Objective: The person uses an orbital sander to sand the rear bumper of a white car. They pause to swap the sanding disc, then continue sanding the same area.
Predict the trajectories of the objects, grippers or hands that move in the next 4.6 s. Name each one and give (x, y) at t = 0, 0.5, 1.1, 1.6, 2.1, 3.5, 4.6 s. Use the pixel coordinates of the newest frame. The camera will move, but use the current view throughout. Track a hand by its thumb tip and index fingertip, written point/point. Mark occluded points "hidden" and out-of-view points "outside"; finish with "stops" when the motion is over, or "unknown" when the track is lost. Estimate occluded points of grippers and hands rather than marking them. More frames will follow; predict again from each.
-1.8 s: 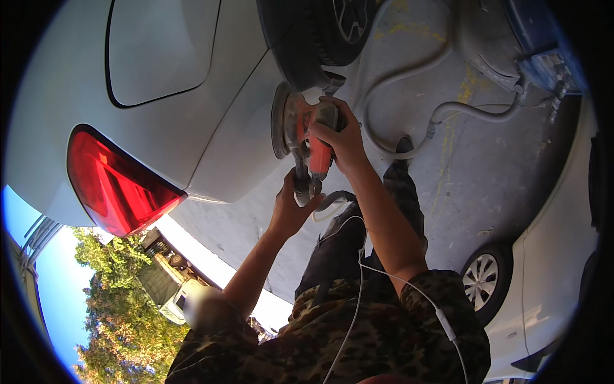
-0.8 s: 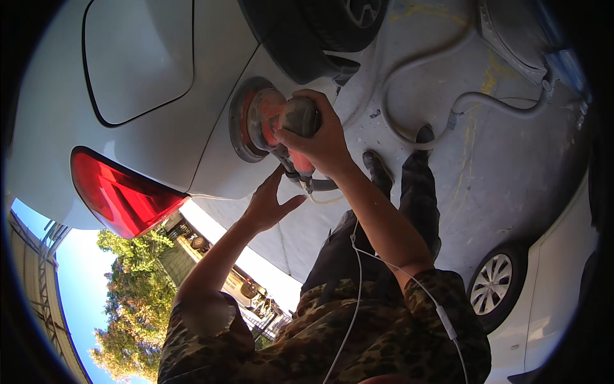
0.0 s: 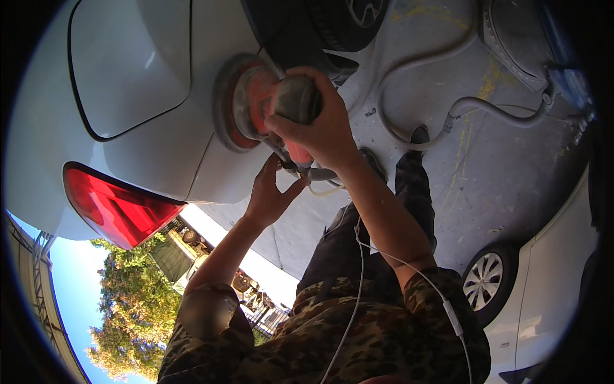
orange orbital sander with attached hose: (269, 106) (268, 110) (275, 107) (284, 122) (291, 124) (297, 122) (290, 143)
left hand: (307, 183)/(290, 154) (306, 182)/(292, 153) (310, 181)/(292, 153) (315, 188)/(298, 162) (318, 187)/(302, 161) (323, 182)/(307, 159) (322, 190)/(307, 168)
right hand: (266, 129)/(288, 79) (267, 124)/(285, 77) (275, 128)/(295, 81) (282, 142)/(301, 102) (287, 139)/(303, 104) (295, 139)/(310, 106) (287, 158)/(304, 127)

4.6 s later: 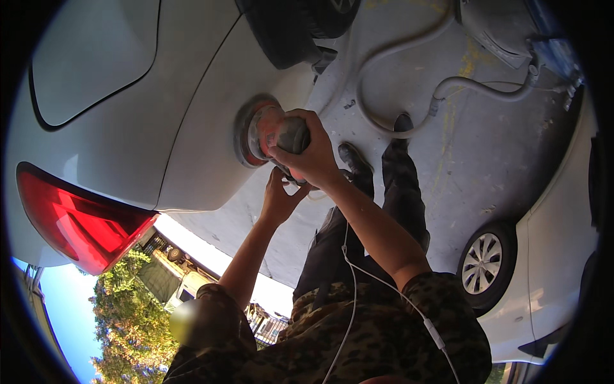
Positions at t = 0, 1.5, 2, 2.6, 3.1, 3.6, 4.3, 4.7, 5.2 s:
orange orbital sander with attached hose: (272, 134) (249, 119) (244, 162) (279, 124) (261, 123) (276, 116) (296, 114) (300, 110) (306, 112)
left hand: (311, 185)/(291, 164) (310, 175)/(282, 144) (289, 191)/(274, 165) (297, 172)/(280, 156) (295, 167)/(273, 149) (306, 166)/(286, 150) (318, 164)/(299, 155) (321, 162)/(302, 152) (325, 161)/(307, 151)
right hand: (271, 149)/(288, 113) (247, 142)/(266, 94) (242, 187)/(255, 155) (274, 135)/(295, 114) (256, 145)/(277, 115) (277, 131)/(295, 104) (294, 122)/(309, 100) (296, 115)/(313, 95) (303, 110)/(317, 93)

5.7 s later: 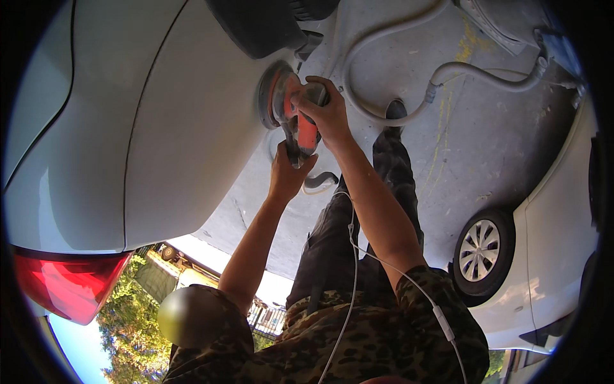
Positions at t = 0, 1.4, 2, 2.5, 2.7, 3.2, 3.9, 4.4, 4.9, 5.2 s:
orange orbital sander with attached hose: (294, 102) (293, 95) (296, 104) (298, 102) (300, 98) (299, 107) (304, 105) (310, 96) stops
left hand: (315, 156)/(294, 144) (315, 152)/(295, 141) (313, 155)/(295, 145) (316, 153)/(297, 143) (316, 150)/(297, 141) (317, 155)/(299, 147) (320, 154)/(303, 147) (330, 143)/(313, 140) (334, 141)/(319, 137) (337, 141)/(320, 137)
right hand: (294, 98)/(304, 81) (296, 95)/(306, 76) (299, 96)/(305, 81) (303, 93)/(306, 79) (305, 89)/(307, 80) (303, 96)/(306, 86) (309, 96)/(312, 86) (317, 83)/(317, 80) stops

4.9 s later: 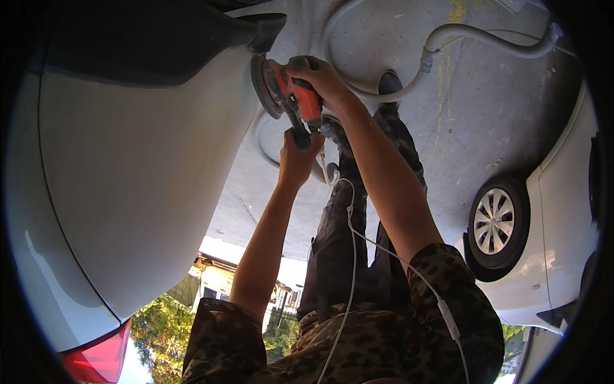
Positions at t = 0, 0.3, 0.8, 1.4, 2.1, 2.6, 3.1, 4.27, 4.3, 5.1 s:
orange orbital sander with attached hose: (287, 89) (287, 87) (290, 85) (293, 90) (305, 113) (286, 109) (295, 101) (282, 117) (280, 115) (261, 104)
left hand: (321, 137)/(304, 134) (324, 137)/(306, 133) (329, 133)/(309, 129) (331, 137)/(310, 132) (276, 157)/(296, 133) (318, 170)/(303, 163) (328, 164)/(308, 162) (311, 181)/(293, 177) (308, 180)/(290, 177) (279, 171)/(262, 167)
right hand: (288, 71)/(288, 69) (287, 70)/(288, 69) (288, 69)/(288, 67) (289, 72)/(290, 68) (308, 99)/(308, 95) (296, 96)/(291, 91) (304, 78)/(290, 83) (287, 101)/(281, 101) (285, 100)/(279, 100) (267, 105)/(269, 95)

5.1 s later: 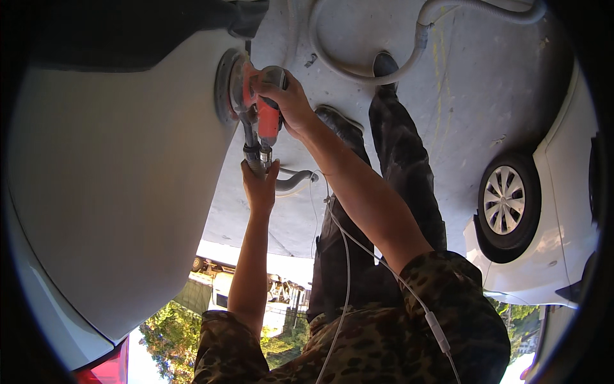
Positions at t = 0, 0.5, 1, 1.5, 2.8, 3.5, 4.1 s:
orange orbital sander with attached hose: (250, 94) (258, 99) (268, 96) (255, 146) (267, 115) (254, 115) (230, 152)
left hand: (277, 164)/(259, 162) (290, 169)/(270, 166) (301, 167)/(282, 164) (285, 202)/(267, 197) (278, 189)/(259, 178) (269, 187)/(253, 176) (264, 205)/(250, 195)
right hand: (255, 91)/(257, 81) (265, 91)/(264, 82) (272, 82)/(266, 78) (260, 137)/(259, 120) (276, 100)/(263, 99) (253, 115)/(259, 103) (234, 178)/(249, 142)

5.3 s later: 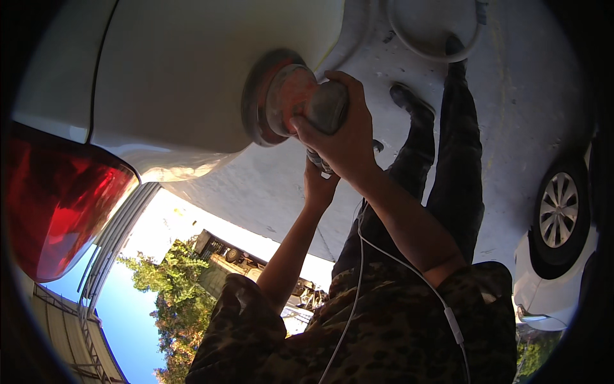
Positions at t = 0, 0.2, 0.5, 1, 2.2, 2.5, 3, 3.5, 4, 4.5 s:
orange orbital sander with attached hose: (295, 102) (322, 79) (259, 124) (313, 54) (265, 83) (325, 16) (264, 50) (274, 58) (288, 39) (302, 29)
left hand: (343, 164)/(320, 144) (346, 155)/(328, 150) (342, 165)/(324, 144) (351, 132)/(332, 119) (367, 124)/(340, 108) (361, 119)/(347, 101) (352, 119)/(336, 101) (359, 120)/(345, 103) (364, 122)/(353, 102) (363, 140)/(352, 118)
right hand: (295, 123)/(327, 77) (318, 88)/(345, 61) (265, 152)/(288, 90) (316, 59)/(346, 26) (281, 89)/(308, 26) (319, 13)/outside (278, 61)/(310, 2) (288, 65)/(318, 14) (296, 52)/(326, 4) (298, 52)/(327, 4)

